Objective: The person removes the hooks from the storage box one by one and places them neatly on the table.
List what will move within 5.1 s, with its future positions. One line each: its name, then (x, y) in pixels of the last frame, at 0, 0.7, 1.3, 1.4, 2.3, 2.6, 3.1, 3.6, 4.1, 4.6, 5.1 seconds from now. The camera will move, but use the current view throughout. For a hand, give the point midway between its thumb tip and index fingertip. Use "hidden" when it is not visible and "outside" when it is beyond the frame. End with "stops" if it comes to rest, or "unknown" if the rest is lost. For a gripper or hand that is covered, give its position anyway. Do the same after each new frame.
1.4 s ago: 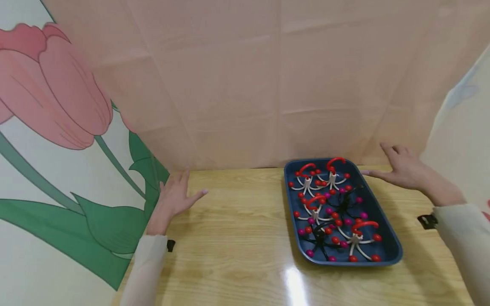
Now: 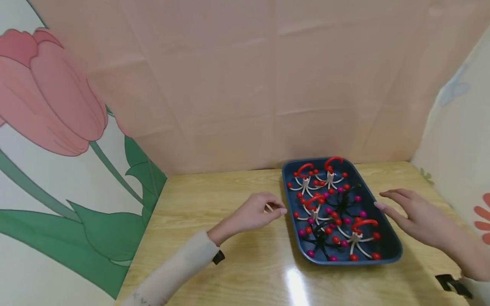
black hook with pink balls: (320, 240) (320, 240) (320, 240) (320, 240) (321, 240) (320, 240) (320, 240) (322, 237) (320, 233) (317, 218) (301, 201)
left hand: (295, 212) (317, 218) (328, 226) (329, 227) (330, 229) (330, 228) (329, 226) (330, 222) (329, 219) (321, 203) (300, 184)
right hand: (388, 202) (383, 222) (383, 234) stops

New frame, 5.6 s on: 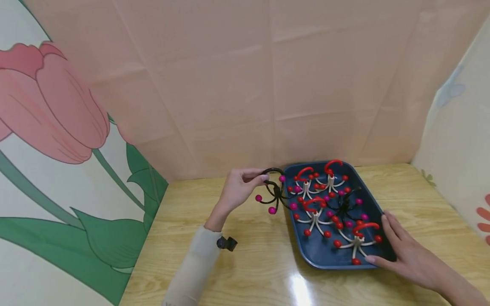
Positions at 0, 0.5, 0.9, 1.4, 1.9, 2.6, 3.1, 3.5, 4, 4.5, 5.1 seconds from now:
black hook with pink balls: (277, 192) (262, 191) (256, 192) stops
left hand: (277, 175) (263, 175) (259, 179) (258, 179) (258, 180) (258, 178) (275, 174) (302, 185) (334, 203) (359, 216) (374, 225)

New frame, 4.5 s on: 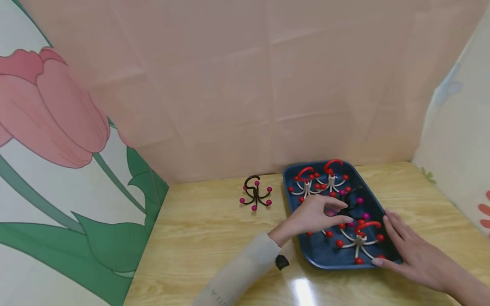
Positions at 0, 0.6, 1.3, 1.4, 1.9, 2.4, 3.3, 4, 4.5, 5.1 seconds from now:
white and red hook: (360, 241) (360, 241) (360, 240) (360, 239) (360, 239) (359, 239) (357, 229) (309, 194) (273, 190) (235, 190)
left hand: (360, 215) (376, 224) (378, 225) (377, 225) (376, 225) (376, 225) (369, 209) (315, 176) (277, 173) (236, 175)

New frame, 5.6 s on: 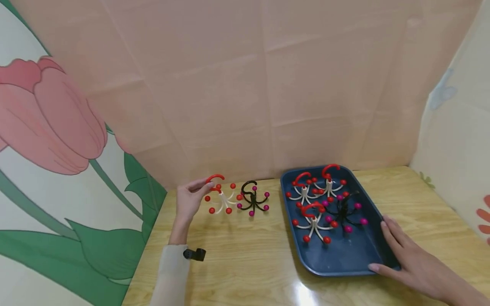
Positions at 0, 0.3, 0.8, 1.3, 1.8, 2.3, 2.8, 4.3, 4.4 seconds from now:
left hand: (221, 182) (220, 183) (224, 185) (226, 186) (226, 186) (226, 187) (227, 185) (307, 204) (311, 205)

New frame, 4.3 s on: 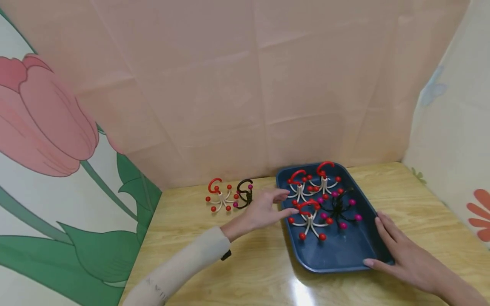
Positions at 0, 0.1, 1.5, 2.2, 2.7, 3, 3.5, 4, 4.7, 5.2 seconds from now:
white and red hook: (309, 219) (309, 219) (311, 221) (307, 215) (301, 213) (289, 213) (263, 212) (251, 219) (245, 223) (245, 223)
left hand: (303, 202) (307, 203) (318, 213) (313, 204) (304, 199) (292, 197) (262, 198) (249, 206) (244, 210) (244, 211)

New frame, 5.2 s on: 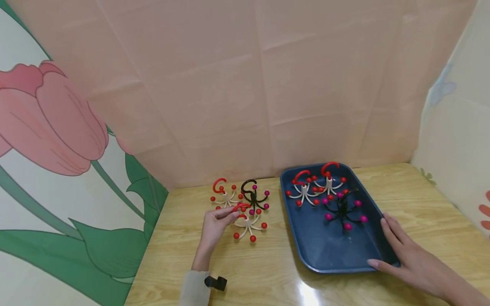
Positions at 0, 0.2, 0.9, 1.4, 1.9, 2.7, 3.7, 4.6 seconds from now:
left hand: (247, 211) (247, 211) (259, 198) (296, 192) (331, 198) (352, 197) (357, 200) (358, 197)

